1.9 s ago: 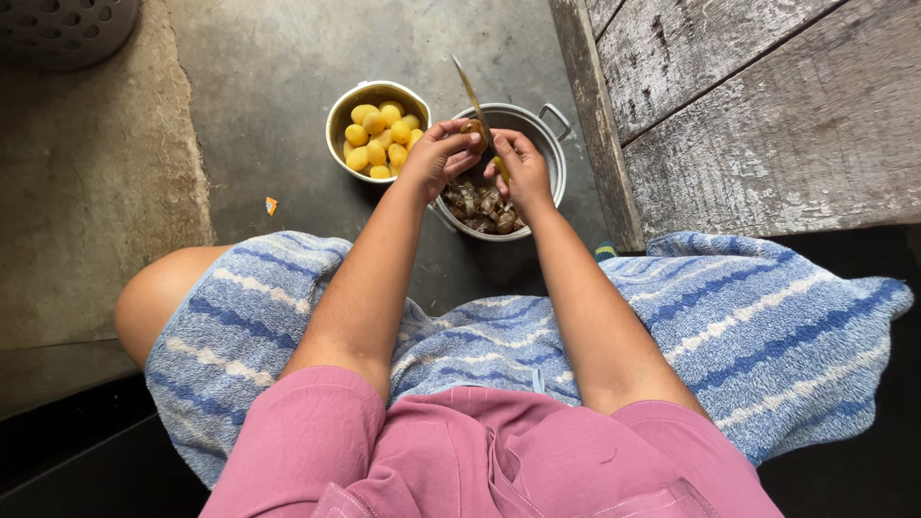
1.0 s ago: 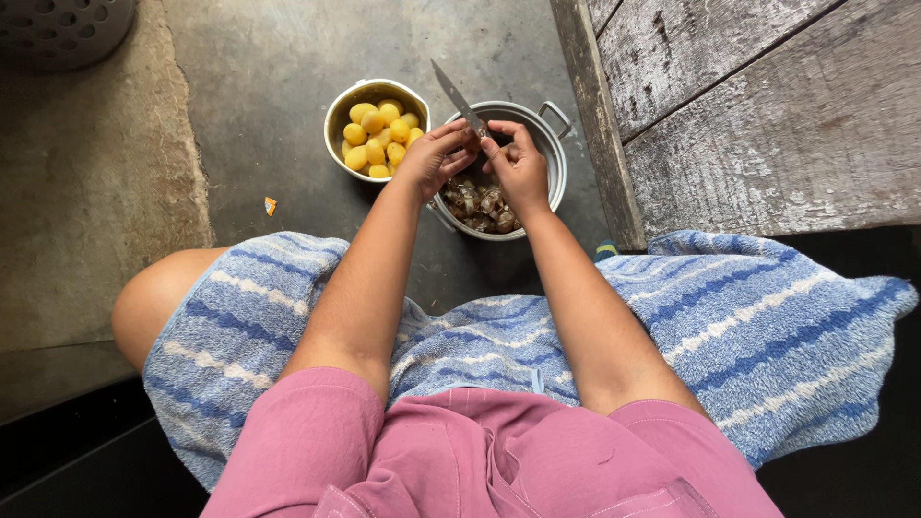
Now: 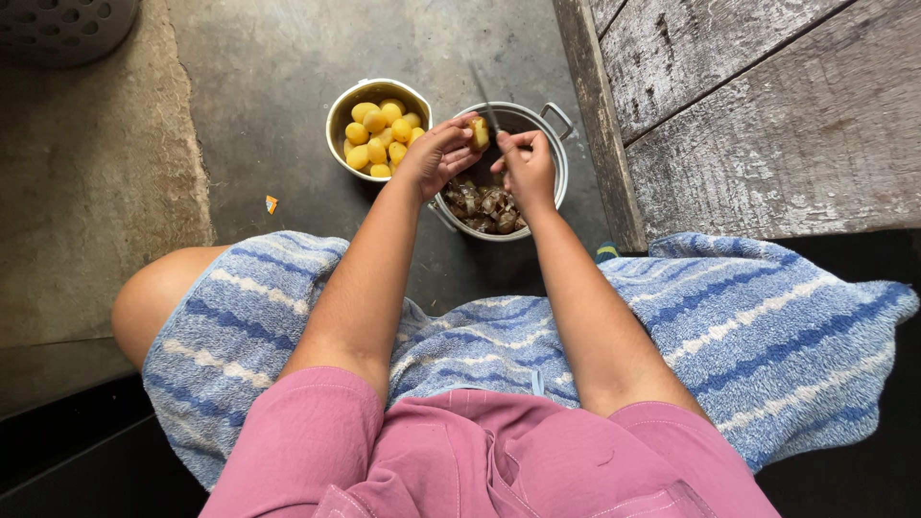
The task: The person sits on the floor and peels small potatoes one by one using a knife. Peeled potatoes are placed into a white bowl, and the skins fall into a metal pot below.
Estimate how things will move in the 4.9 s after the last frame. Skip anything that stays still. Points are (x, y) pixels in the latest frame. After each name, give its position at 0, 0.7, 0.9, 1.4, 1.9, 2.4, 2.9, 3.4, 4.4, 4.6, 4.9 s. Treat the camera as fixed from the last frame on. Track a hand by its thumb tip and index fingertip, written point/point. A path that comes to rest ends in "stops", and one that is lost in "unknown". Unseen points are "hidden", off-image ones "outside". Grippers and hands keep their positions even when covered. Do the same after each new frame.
yellow-handled knife: (495, 125) (477, 121) (486, 121) (473, 125) (474, 120) (497, 120) (476, 121) stops
right hand: (501, 134)/(510, 138) (487, 141)/(487, 130) (496, 134)/(492, 130) (480, 143)/(493, 126) (485, 136)/(480, 125) (505, 131)/(499, 124) (483, 141)/(493, 129) (480, 145)/(483, 128) (483, 145)/(497, 131) (477, 146)/(485, 129) (486, 139)/(483, 129)

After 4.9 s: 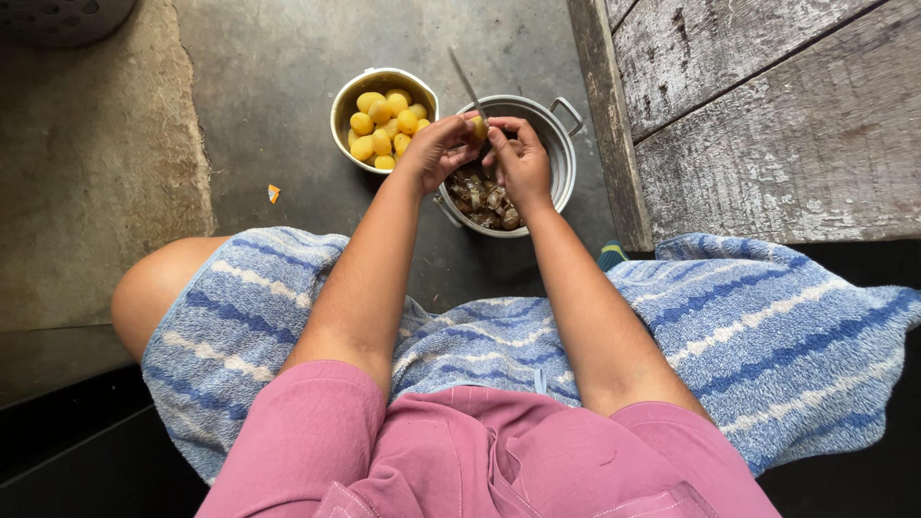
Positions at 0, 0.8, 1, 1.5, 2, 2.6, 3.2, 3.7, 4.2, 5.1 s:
small yellow potato: (478, 127) (475, 108) (479, 109) (477, 117) (473, 111) stops
left hand: (466, 124)/(476, 115) (460, 117)/(472, 97) (469, 120)/(474, 104) (475, 126)/(472, 108) (459, 118)/(476, 101) (467, 118)/(472, 95) stops
right hand: (493, 131)/(490, 122) (501, 128)/(505, 122) (489, 130)/(493, 114) (495, 128)/(493, 117) (514, 123)/(503, 121) (484, 133)/(485, 119) (493, 127)/(487, 115) (492, 128)/(483, 117) (503, 126)/(487, 120) (506, 119)/(502, 130)

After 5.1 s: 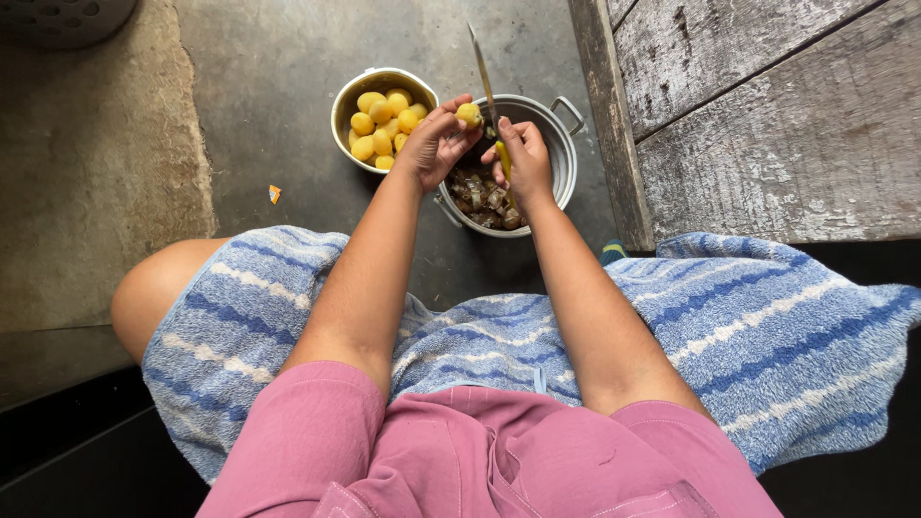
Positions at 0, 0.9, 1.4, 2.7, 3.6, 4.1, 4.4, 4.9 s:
yellow-handled knife: (494, 112) (466, 120) (493, 115) (468, 117) (487, 115) (474, 117) (485, 113) (486, 115)
left hand: (460, 122)/(467, 99) (463, 126)/(460, 86) (470, 133)/(479, 96) (459, 110)/(452, 82) stops
right hand: (506, 118)/(502, 129) (477, 136)/(478, 121) (503, 123)/(495, 119) (479, 135)/(482, 120) (499, 123)/(489, 117) (485, 133)/(483, 122) (498, 124)/(486, 120) (495, 124)/(505, 129)

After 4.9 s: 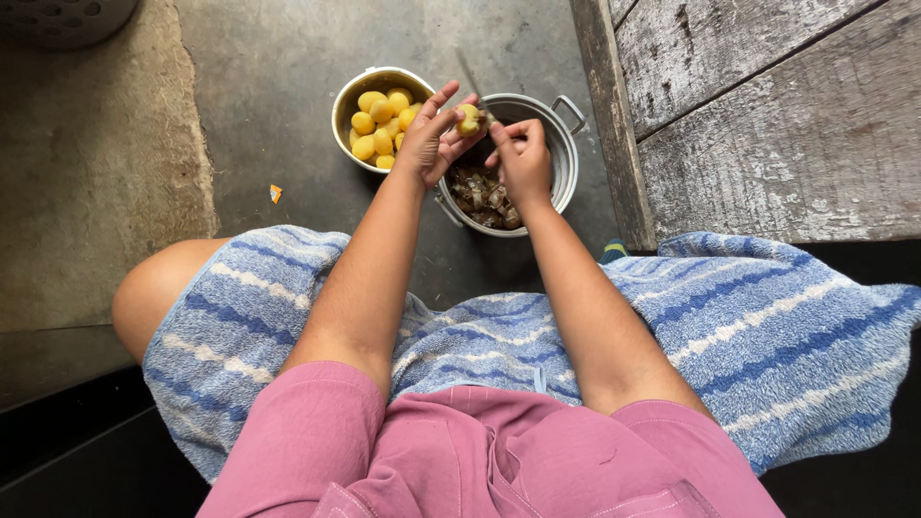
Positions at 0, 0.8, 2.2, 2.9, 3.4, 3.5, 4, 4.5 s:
yellow-handled knife: (486, 115) (479, 117) (486, 112) (512, 113) (473, 117) (470, 117) (486, 115) (520, 110)
left hand: (457, 112)/(454, 86) (455, 108)/(454, 85) (464, 120)/(473, 91) (463, 123)/(477, 107) stops
right hand: (495, 124)/(505, 129) (486, 129)/(481, 119) (499, 122)/(485, 112) (521, 117)/(509, 110) (481, 133)/(487, 118) (478, 136)/(483, 119) (497, 127)/(492, 123) (528, 118)/(522, 119)

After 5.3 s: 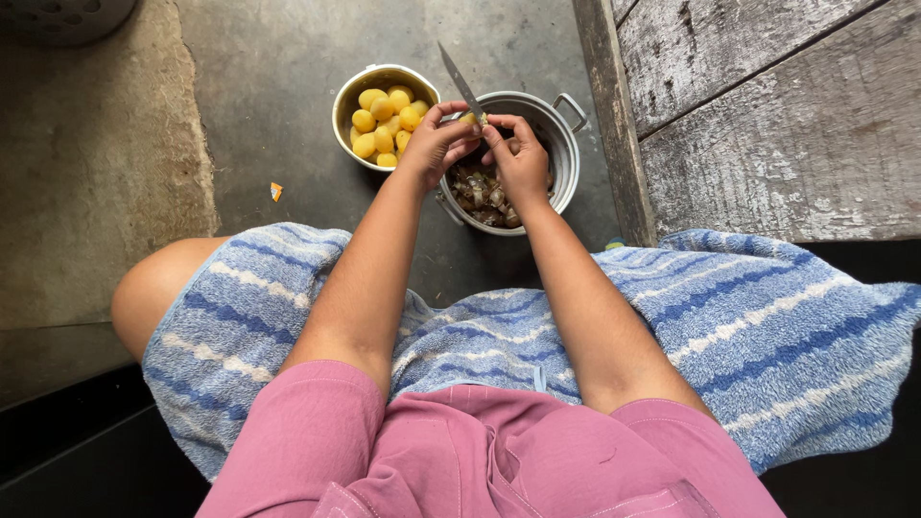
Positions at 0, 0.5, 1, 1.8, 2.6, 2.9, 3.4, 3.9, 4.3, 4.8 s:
yellow-handled knife: (479, 115) (508, 111) (475, 118) (486, 112) (503, 115) (504, 120) (500, 123) (501, 123) (523, 123) (506, 138)
small yellow potato: (472, 122) (476, 122) (470, 121) (467, 116) (457, 117) (459, 122) (452, 125) (448, 125) (434, 116) (333, 93)
left hand: (470, 127)/(463, 107) (469, 127)/(462, 109) (467, 124)/(461, 109) (456, 114)/(464, 104) (446, 106)/(466, 117) (452, 112)/(469, 118) (448, 118)/(462, 113) (448, 117)/(460, 115) (441, 109)/(450, 104) (348, 118)/(354, 117)
right hand: (488, 130)/(489, 120) (516, 119)/(509, 119) (482, 133)/(486, 121) (493, 128)/(505, 123) (510, 118)/(512, 127) (487, 135)/(504, 117) (494, 147)/(491, 140) (487, 149)/(490, 138) (502, 146)/(507, 136) (498, 157)/(511, 149)

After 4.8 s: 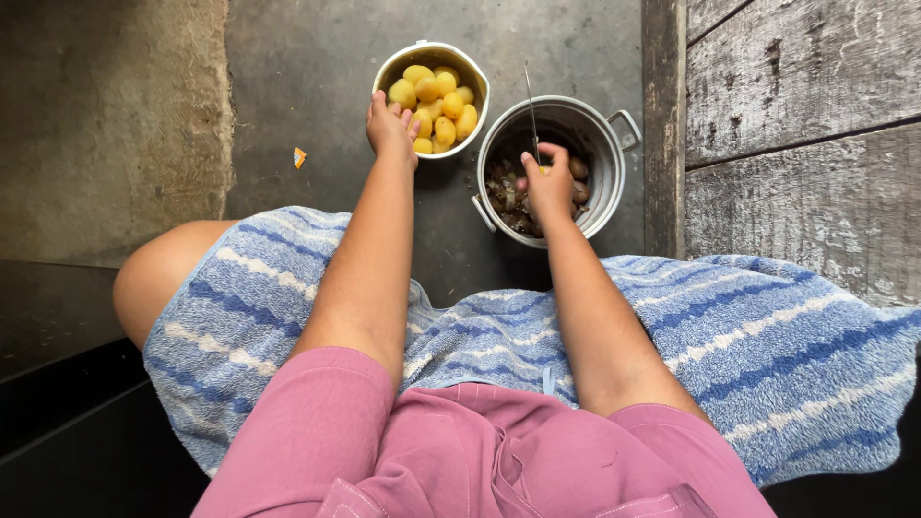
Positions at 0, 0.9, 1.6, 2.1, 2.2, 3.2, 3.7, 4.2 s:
yellow-handled knife: (535, 138) (576, 122) (567, 116) (564, 116) (565, 118) (559, 125) (567, 128) (556, 134)
left hand: (375, 93)/(380, 92) (506, 188)/(508, 180) (514, 151)/(511, 152) (498, 154)/(496, 146) (497, 164)/(497, 148) (512, 167)/(519, 152) (535, 126)/(543, 121) (529, 129)/(539, 119)
right hand: (525, 157)/(539, 149) (573, 137)/(583, 142) (562, 128)/(572, 133) (560, 128)/(569, 133) (559, 129)/(569, 134) (555, 140)/(561, 138) (582, 135)/(567, 132) (573, 139)/(554, 133)

